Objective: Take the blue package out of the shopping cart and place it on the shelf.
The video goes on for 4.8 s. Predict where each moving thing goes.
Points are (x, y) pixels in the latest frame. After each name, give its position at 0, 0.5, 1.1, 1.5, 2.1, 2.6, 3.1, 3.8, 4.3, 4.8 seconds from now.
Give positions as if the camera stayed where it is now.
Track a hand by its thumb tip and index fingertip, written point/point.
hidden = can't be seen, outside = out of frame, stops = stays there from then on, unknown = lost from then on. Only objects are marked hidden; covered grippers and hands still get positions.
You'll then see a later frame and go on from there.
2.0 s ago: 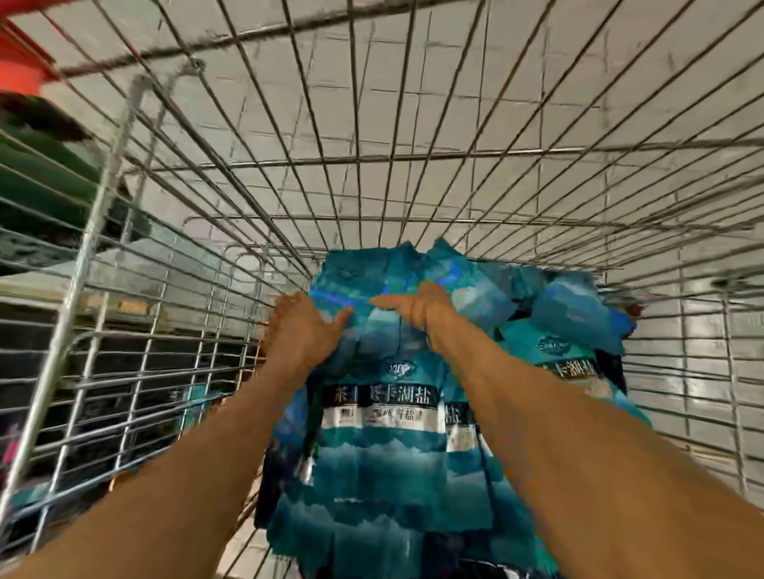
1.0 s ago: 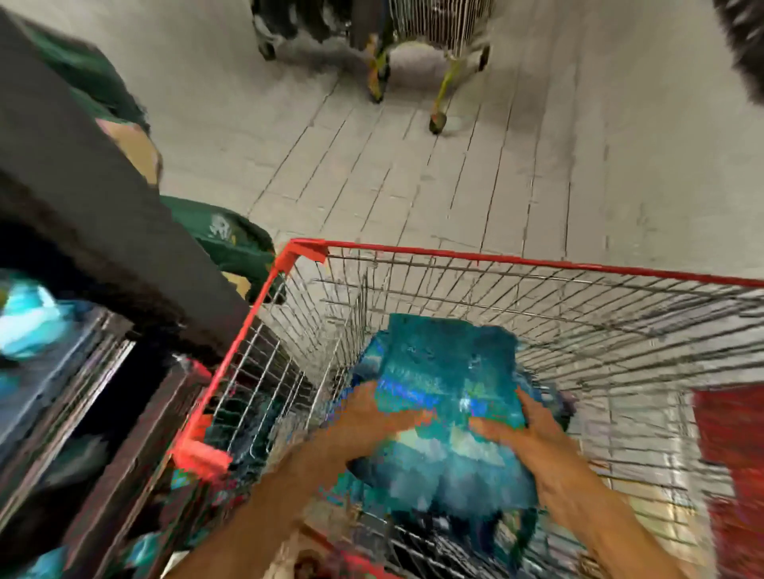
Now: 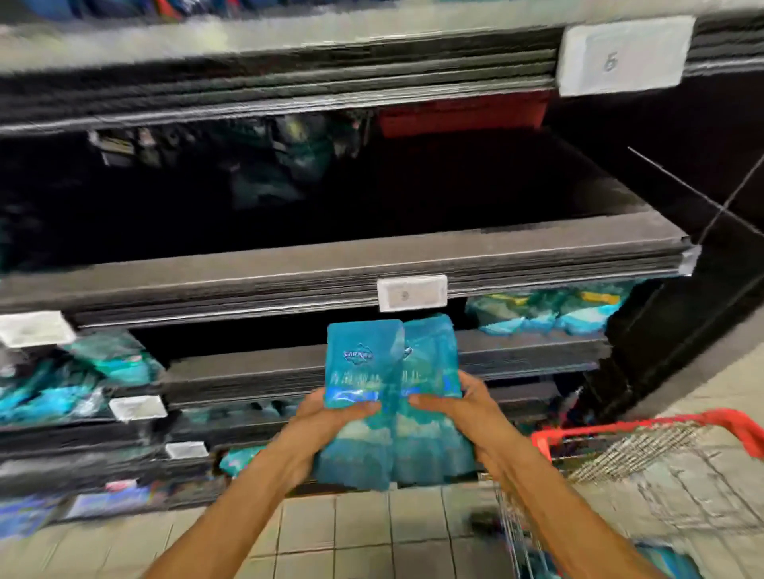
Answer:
teal salt pouch with blue stripe: (359, 404) (344, 336) (334, 332) (333, 329) (341, 331) stops
teal salt pouch with blue stripe: (430, 400) (391, 332) (387, 330) stops
teal salt pouch with blue stripe: outside outside outside outside outside outside outside outside outside (622, 519)
left hand: (383, 414)/(377, 397) (332, 323)/(335, 328) (345, 339)/(341, 326) (322, 327)/(318, 326) (471, 451)/(472, 450) outside outside outside outside outside/(643, 510)
right hand: (406, 406)/(410, 381) (405, 316)/(413, 303) (388, 336)/(395, 313) (391, 344)/(406, 317) (618, 526)/(624, 508) outside outside outside outside (718, 471)/(680, 501)

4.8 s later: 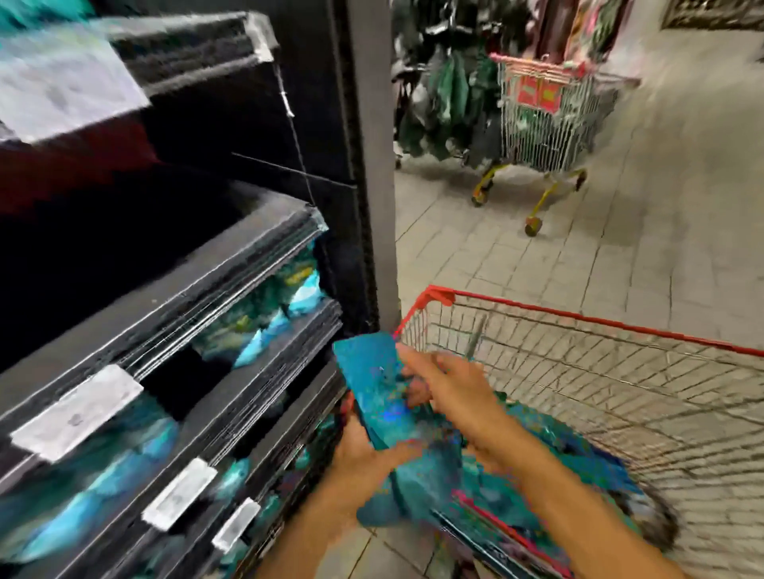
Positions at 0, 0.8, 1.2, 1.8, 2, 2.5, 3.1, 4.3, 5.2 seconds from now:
teal salt pouch with blue stripe: (392, 424) outside outside outside outside (17, 558) (1, 565) hidden hidden
teal salt pouch with blue stripe: (436, 436) (247, 400) (210, 390) (182, 413) (173, 420) (169, 422) (169, 422) hidden hidden
light teal salt bag with orange mark: hidden hidden hidden hidden hidden hidden hidden (548, 403) (524, 426)
left hand: (429, 456)/(401, 404) outside outside outside outside (9, 574)/(12, 566) outside (492, 404)/(491, 406) (488, 413)/(476, 411)
right hand: (392, 353)/(402, 383) (247, 440)/(246, 412) (203, 392)/(211, 372) (190, 399)/(195, 384) (184, 406)/(183, 397) (184, 406)/(184, 391) (190, 410)/(192, 392) (556, 444)/(554, 447) (532, 425)/(550, 434)

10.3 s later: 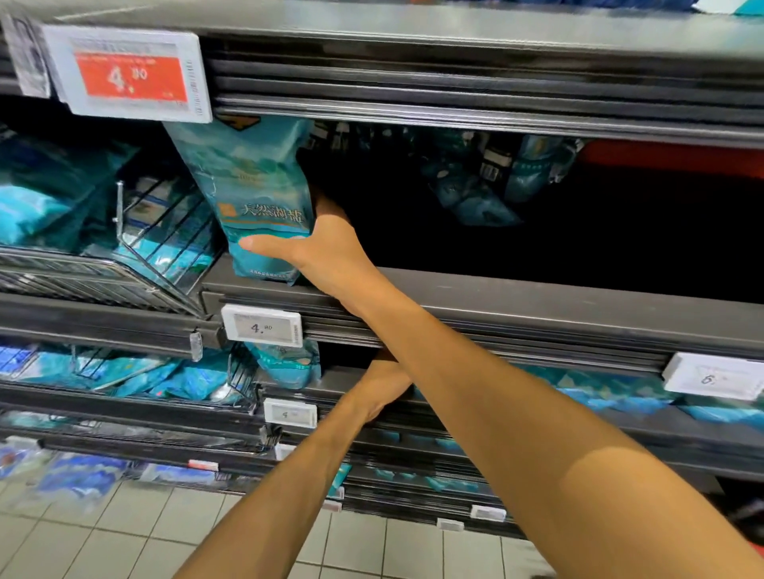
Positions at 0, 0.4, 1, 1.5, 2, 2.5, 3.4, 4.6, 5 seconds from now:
teal salt pouch with blue stripe: hidden (431, 392) (433, 393) (432, 382) (442, 374) (445, 377) (471, 377) hidden hidden
right hand: (243, 243)/(284, 188) (480, 363)/(476, 362) (443, 416)/(435, 421) (441, 394)/(469, 400) (457, 374)/(454, 384) (454, 389)/(460, 390) (605, 506)/(604, 503) outside outside

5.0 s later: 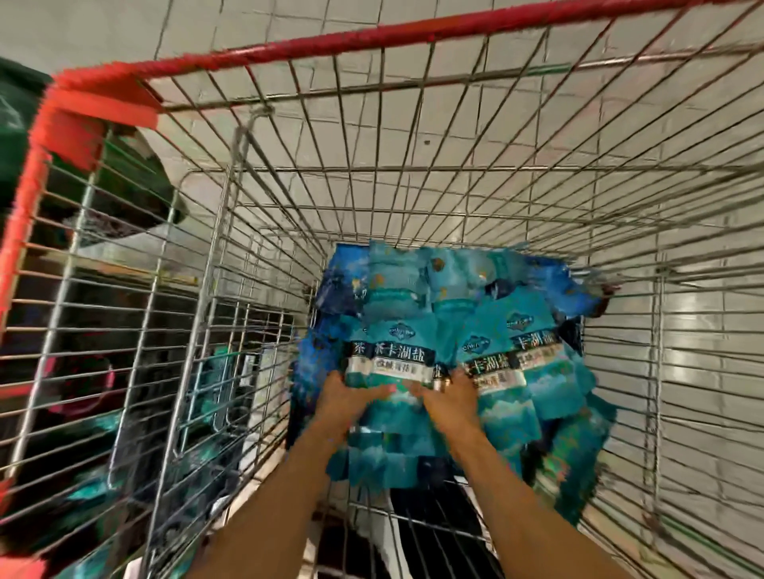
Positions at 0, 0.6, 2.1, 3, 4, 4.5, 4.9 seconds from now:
left hand: (397, 391)/(367, 383) (371, 379)/(359, 381) unknown
right hand: (404, 383)/(438, 374) (382, 373)/(408, 385) unknown

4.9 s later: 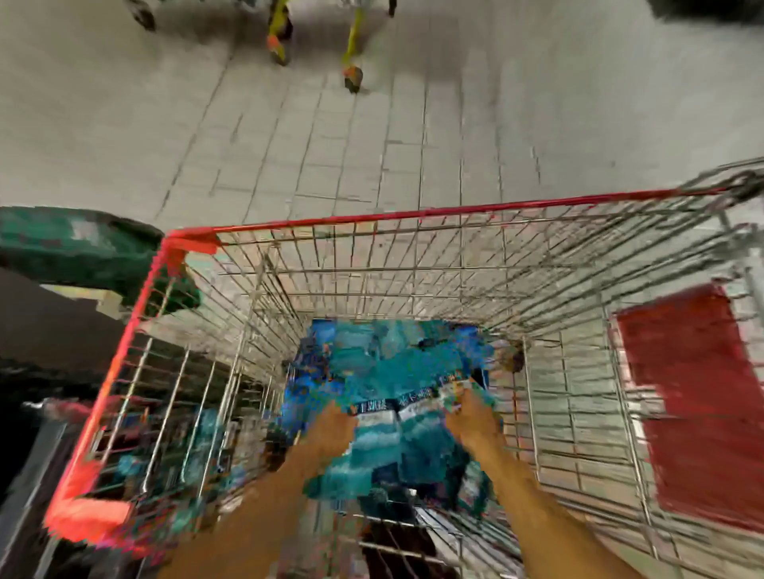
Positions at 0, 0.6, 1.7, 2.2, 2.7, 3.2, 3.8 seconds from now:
teal salt pouch with black and silver label: (375, 420) (374, 419) outside hidden hidden hidden hidden
teal salt pouch with black and silver label: (421, 412) (416, 406) outside hidden hidden hidden hidden
left hand: (353, 415)/(350, 419) (387, 424)/(349, 426) outside unknown
right hand: (442, 407)/(449, 415) (403, 414)/(435, 413) outside/(124, 492) unknown

